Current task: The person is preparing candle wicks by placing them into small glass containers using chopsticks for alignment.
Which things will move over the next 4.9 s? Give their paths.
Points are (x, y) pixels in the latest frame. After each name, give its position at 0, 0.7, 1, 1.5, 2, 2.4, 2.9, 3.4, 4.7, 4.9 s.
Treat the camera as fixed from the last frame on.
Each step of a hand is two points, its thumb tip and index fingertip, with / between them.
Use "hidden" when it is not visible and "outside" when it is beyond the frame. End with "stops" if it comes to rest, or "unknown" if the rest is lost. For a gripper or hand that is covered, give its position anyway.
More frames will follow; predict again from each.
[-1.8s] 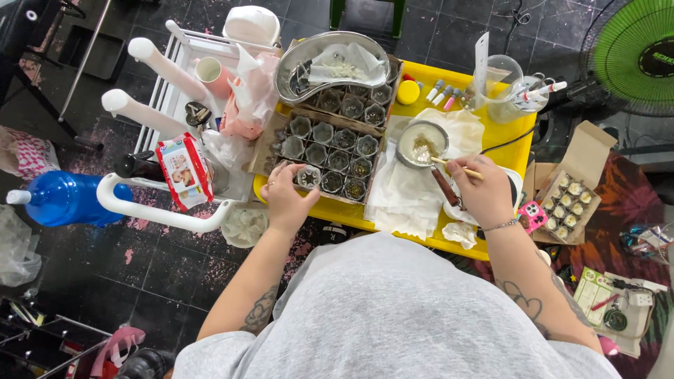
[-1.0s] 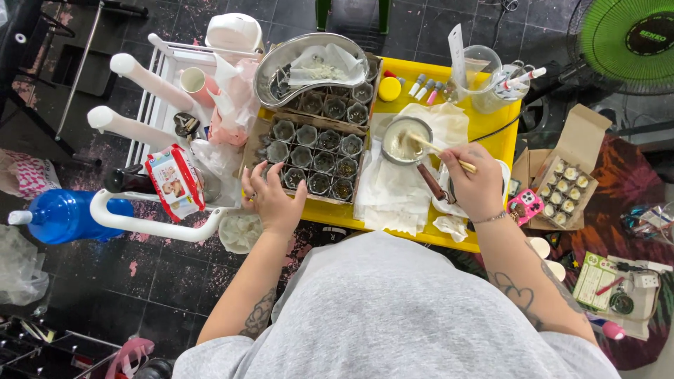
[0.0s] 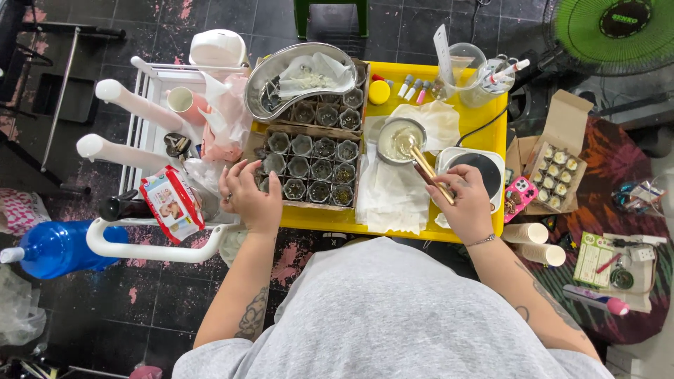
wooden chopsticks: (430, 173) (426, 171) (435, 160) (428, 164) (428, 168) (474, 174) stops
white paper tissue: (219, 108) (219, 108) (219, 108) (219, 108) (219, 108) (219, 108) (219, 108) (219, 108) (426, 182) (441, 210)
left hand: (274, 176)/(259, 167) (280, 174)/(268, 163) (278, 176)/(265, 165) (278, 178)/(268, 166) (276, 172)/(268, 160) (298, 164)/(285, 143) (320, 154)/(302, 135) (289, 147)/(278, 136) (386, 220)/(394, 206) (340, 157)/(332, 140)
right hand: (429, 191)/(436, 180) (426, 188)/(430, 178) (440, 173)/(447, 172) (427, 176)/(445, 168) (423, 190)/(449, 175) (481, 212)/(504, 210) (455, 244)/(471, 234) (441, 245)/(450, 241) (432, 188)/(426, 173) (447, 215)/(450, 198)

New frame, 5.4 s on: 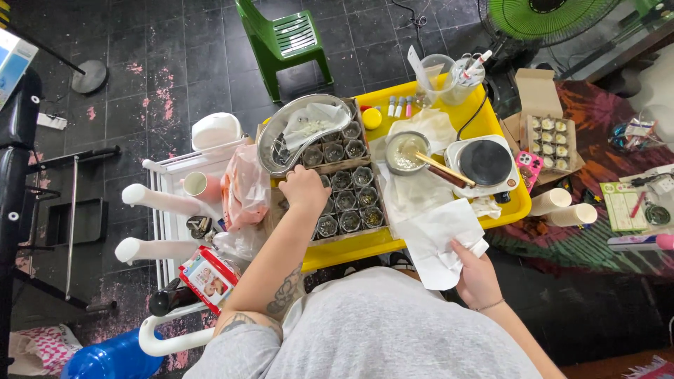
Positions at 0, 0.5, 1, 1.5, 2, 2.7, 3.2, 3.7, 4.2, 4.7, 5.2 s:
white paper tissue: (442, 240) (437, 234) (432, 229) (410, 212) (413, 224) (418, 231) (417, 241) (425, 225) (414, 193) (414, 186) (412, 192)
small faceted glass with wax residue: (335, 188) (349, 185) (363, 182) (421, 218) (440, 231) (433, 245) (424, 237) (401, 209) (414, 200) (405, 195) (398, 201)
left hand: (330, 192)/(310, 180) (337, 191)/(314, 181) (337, 187)/(339, 186) (383, 224)/(374, 203) (408, 239)/(408, 208) (412, 252)/(413, 222) (409, 246)/(403, 213) (372, 200)/(383, 193) (394, 206)/(388, 189) (368, 191)/(378, 180) (374, 195)/(378, 189)
right hand: (454, 242)/(449, 228) (449, 235)/(443, 223) (449, 229)/(442, 217) (433, 205)/(401, 198) (423, 215)/(400, 206) (422, 219)/(411, 211) (420, 229)/(413, 219) (436, 227)/(434, 204) (408, 212)/(409, 199) (421, 183)/(415, 165) (406, 199)/(405, 187)

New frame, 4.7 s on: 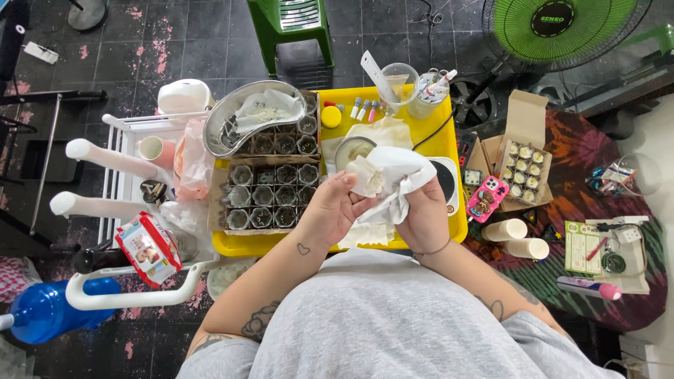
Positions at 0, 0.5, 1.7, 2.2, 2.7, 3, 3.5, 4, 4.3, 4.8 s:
white paper tissue: (400, 181) (397, 187) (390, 190) (395, 194) (395, 196) (405, 196) (409, 183) (429, 175) (428, 179) (427, 193)
small faceted glass with wax residue: (364, 177) (364, 182) (360, 178) (367, 181) (377, 190) (370, 179) (385, 179) (393, 183) (395, 177) (397, 182)
left hand: (353, 177)/(366, 169) (358, 182)/(364, 177) (354, 187)/(357, 168) (358, 188)/(366, 172) (372, 207)/(373, 178) (357, 184)/(374, 175) (373, 180)/(389, 172) (374, 177)/(403, 172) (380, 185)/(392, 162) (391, 200)/(392, 169)
right hand: (407, 178)/(405, 159) (389, 191)/(390, 179) (403, 186)/(396, 162) (392, 198)/(394, 180) (397, 200)/(398, 182) (417, 186)/(413, 169) (411, 189)/(407, 173) (431, 163)/(426, 149) (435, 181)/(429, 158) (433, 178)/(420, 169)

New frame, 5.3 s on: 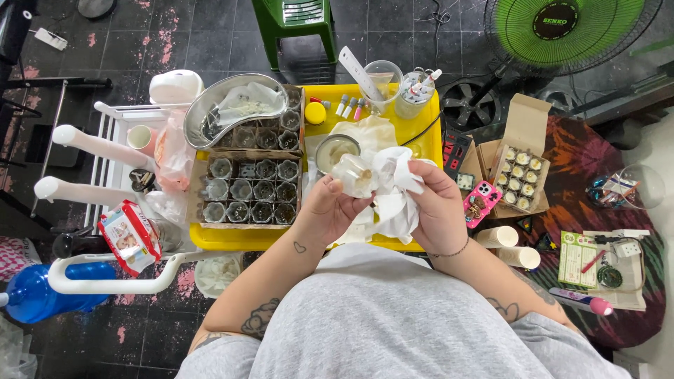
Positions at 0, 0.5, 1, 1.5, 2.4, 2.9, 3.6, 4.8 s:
white paper tissue: (396, 191) (389, 197) (399, 193) (387, 187) (382, 200) (403, 216) (383, 206) (375, 207)
small faceted glass with wax residue: (354, 176) (373, 186) (355, 177) (361, 176) (381, 184) (366, 184) (362, 191) (357, 185)
left hand: (336, 180)/(361, 165) (367, 210)/(360, 169) (336, 187)/(357, 165) (354, 192)/(358, 161) (367, 187)/(385, 175) (343, 186)/(375, 173) (341, 187)/(372, 176) (361, 205)/(355, 169)
right hand: (406, 184)/(403, 166) (397, 182)/(386, 174) (413, 171)/(403, 158) (397, 200)/(398, 173) (381, 237)/(373, 222) (415, 206)/(435, 196) (386, 208)/(387, 196) (383, 208)/(389, 181)

